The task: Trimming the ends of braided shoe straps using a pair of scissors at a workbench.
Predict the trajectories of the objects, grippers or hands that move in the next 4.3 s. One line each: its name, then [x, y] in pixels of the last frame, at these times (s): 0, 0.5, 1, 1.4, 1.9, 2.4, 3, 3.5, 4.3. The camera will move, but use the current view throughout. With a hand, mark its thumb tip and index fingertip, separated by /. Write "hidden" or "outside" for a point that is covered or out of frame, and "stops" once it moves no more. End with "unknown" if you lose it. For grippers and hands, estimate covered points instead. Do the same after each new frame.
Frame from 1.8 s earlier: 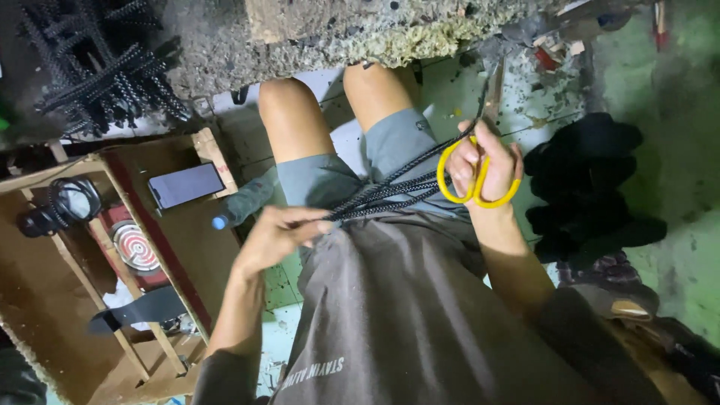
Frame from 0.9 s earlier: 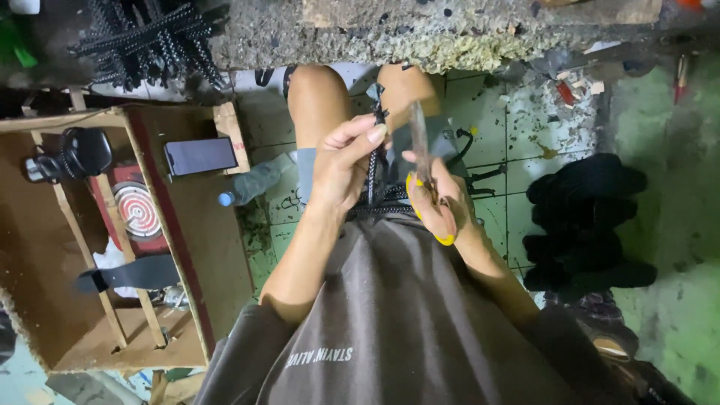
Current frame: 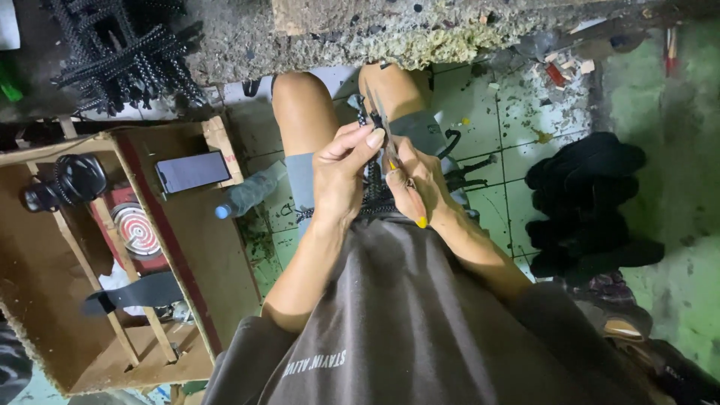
yellow-handled scissors: [394, 160] [398, 161] [389, 157] [379, 153] [383, 152] [399, 155] [399, 157] [383, 156] [371, 175]
black braided strap: [370, 163] [368, 158] [336, 166] [365, 183] [368, 149] [367, 149] [375, 152] [363, 163] [319, 155]
left hand: [377, 139]/[371, 129] [376, 146]/[369, 135] [337, 138]/[333, 121] [352, 132]/[357, 125] [365, 131]/[370, 136] [362, 130]/[368, 132] [346, 125]/[357, 112] [351, 130]/[357, 120] [245, 104]/[249, 85]
right hand: [392, 164]/[385, 158] [397, 165]/[384, 165] [388, 170]/[376, 166] [375, 157]/[373, 144] [379, 159]/[374, 142] [380, 160]/[379, 159] [381, 158]/[377, 161] [369, 160]/[369, 159] [352, 182]/[356, 186]

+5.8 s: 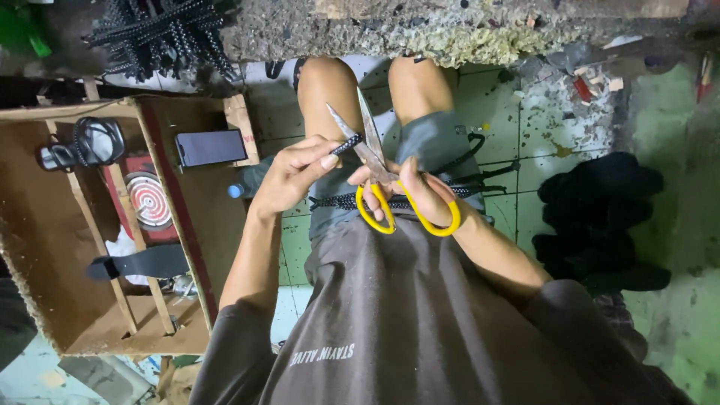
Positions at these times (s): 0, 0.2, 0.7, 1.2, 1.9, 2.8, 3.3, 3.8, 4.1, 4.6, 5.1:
yellow-handled scissors: [385, 178] [387, 183] [440, 170] [501, 173] [482, 167] [437, 167] [414, 147] [489, 137] [486, 138] [462, 157] [433, 150]
black braided strap: hidden hidden hidden hidden [435, 148] [379, 159] [398, 153] [392, 169] [427, 173] [417, 176] [405, 175]
left hand: [335, 160]/[347, 142] [335, 160]/[345, 144] outside/[155, 11] unknown
right hand: [403, 163]/[354, 179] [414, 168]/[366, 198] [466, 158]/[415, 181] [532, 170]/[471, 170] [477, 149]/[461, 164] [428, 167]/[414, 170] [407, 153]/[402, 136] [466, 137]/[481, 144] [456, 148]/[472, 138] [426, 175]/[433, 151] [431, 155]/[423, 153]

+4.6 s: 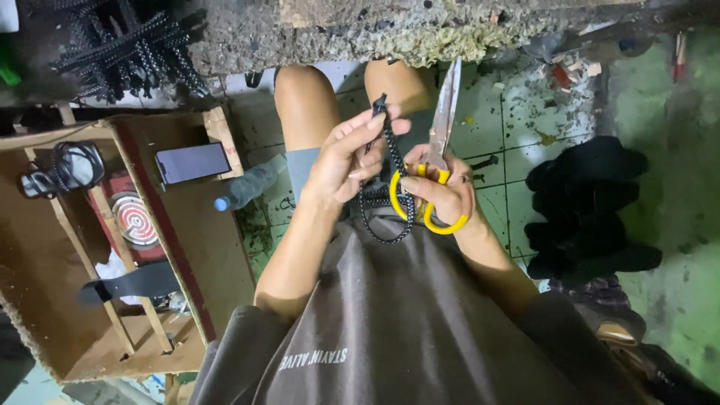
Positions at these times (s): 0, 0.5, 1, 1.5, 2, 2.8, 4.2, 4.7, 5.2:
yellow-handled scissors: [435, 163] [406, 158] [399, 159] [400, 155] [410, 150] [396, 154] [382, 175] stops
black braided strap: [391, 186] [379, 186] [377, 189] [374, 191] [381, 170] [367, 168] [328, 148] [327, 150] [322, 144]
left hand: [379, 118]/[394, 108] [394, 132]/[383, 126] [382, 135]/[372, 131] [379, 136]/[371, 131] [349, 114]/[356, 94] [361, 117]/[364, 113] [276, 87]/[282, 78] [269, 87]/[275, 79] [270, 92]/[264, 85]
right hand: [402, 183]/[408, 159] [404, 164]/[397, 162] [395, 171]/[391, 157] [397, 160]/[387, 166] [387, 153]/[389, 151] [378, 160]/[383, 155] [368, 180]/[368, 172] [362, 183]/[372, 185] [369, 183]/[369, 183]

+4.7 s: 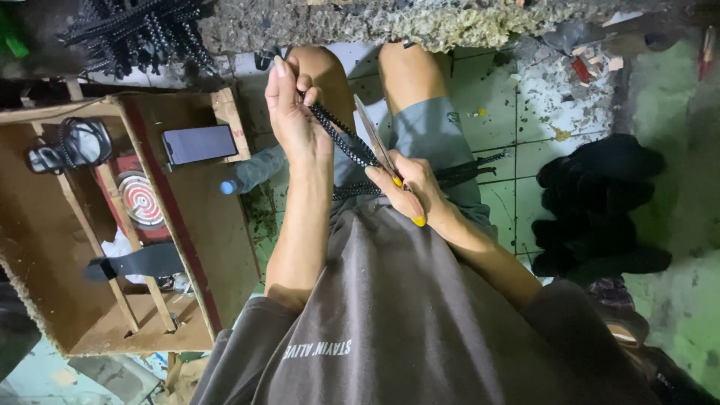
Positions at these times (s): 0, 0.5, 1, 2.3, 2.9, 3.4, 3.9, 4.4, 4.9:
yellow-handled scissors: [389, 166] [392, 168] [409, 156] [416, 170] [451, 160] [520, 143] [490, 151] [517, 152] [503, 136]
black braided strap: [338, 135] [333, 129] [355, 150] [336, 129] hidden hidden hidden hidden hidden
black braided strap: hidden hidden hidden hidden hidden hidden [424, 170] [478, 150] [410, 144]
left hand: [280, 67]/[286, 59] [281, 72]/[275, 65] [347, 161]/[362, 153] [315, 151]/[328, 140] outside [315, 99]/[311, 105] [401, 177]/[404, 171] [396, 201]/[411, 190] [298, 141]/[289, 126]
right hand: [372, 171]/[382, 173] [379, 171]/[379, 171] [396, 171]/[391, 164] [448, 151]/[394, 179] [480, 147]/[428, 157] [548, 134]/[492, 134] [460, 149]/[465, 148] [508, 131]/[497, 148] [482, 127]/[472, 147]

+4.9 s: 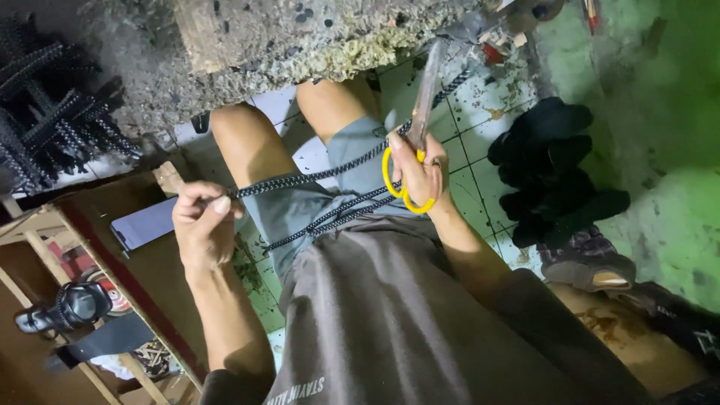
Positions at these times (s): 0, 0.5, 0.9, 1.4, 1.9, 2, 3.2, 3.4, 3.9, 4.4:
yellow-handled scissors: [416, 141] [358, 194] [343, 161] [348, 160] [462, 89] [483, 109] [325, 160] stops
black braided strap: [338, 171] [338, 240] [323, 200] [327, 200] [386, 137] [378, 142] [306, 183] [309, 179] [307, 182] [298, 173]
left hand: [233, 198]/[220, 186] [318, 139]/[332, 130] [324, 147]/[311, 135] [326, 148]/[318, 144] [320, 220]/[327, 198] [290, 224]/[295, 206] [299, 146]/[292, 138] [303, 143]/[295, 135] [308, 145]/[298, 135] [286, 145]/[285, 130]
right hand: [395, 138]/[394, 157] [346, 205]/[346, 224] [343, 168]/[331, 158] [344, 169]/[337, 175] [461, 79]/[454, 94] [498, 77]/[487, 88] [319, 170]/[311, 154] [323, 167]/[313, 154] [325, 165]/[317, 160] [316, 157]/[308, 151]

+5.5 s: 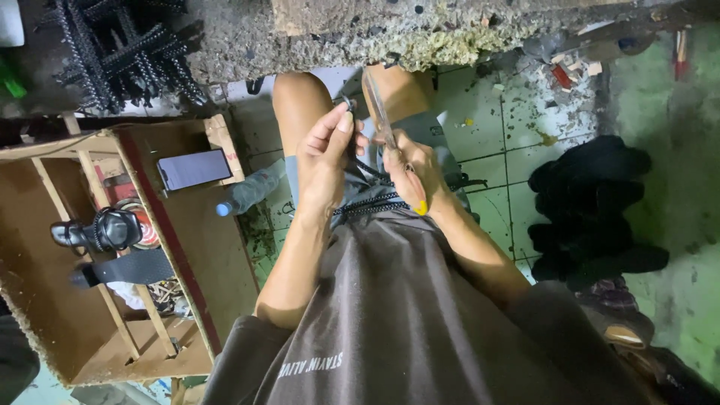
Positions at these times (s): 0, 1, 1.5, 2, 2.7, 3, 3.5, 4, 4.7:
yellow-handled scissors: [394, 146] [564, 147] [472, 157] [501, 147] [450, 168] [449, 150] [348, 154] [359, 151] [366, 153]
black braided strap: hidden [440, 188] [419, 183] [448, 164] [388, 185] [357, 183] [339, 180] [348, 186] [337, 166]
left hand: [346, 119]/[350, 108] [419, 197]/[423, 191] [361, 135]/[356, 110] [424, 178]/[423, 168] [351, 132]/[346, 105] [328, 127]/[328, 110] [326, 134]/[336, 121] [348, 149]/[352, 132] [330, 135]/[343, 120]
right hand: [392, 145]/[381, 149] [553, 128]/[542, 132] [448, 159]/[467, 157] [479, 143]/[490, 143] [432, 162]/[434, 172] [414, 154]/[426, 161] [342, 163]/[350, 150] [355, 161]/[361, 151] [345, 164]/[351, 162]

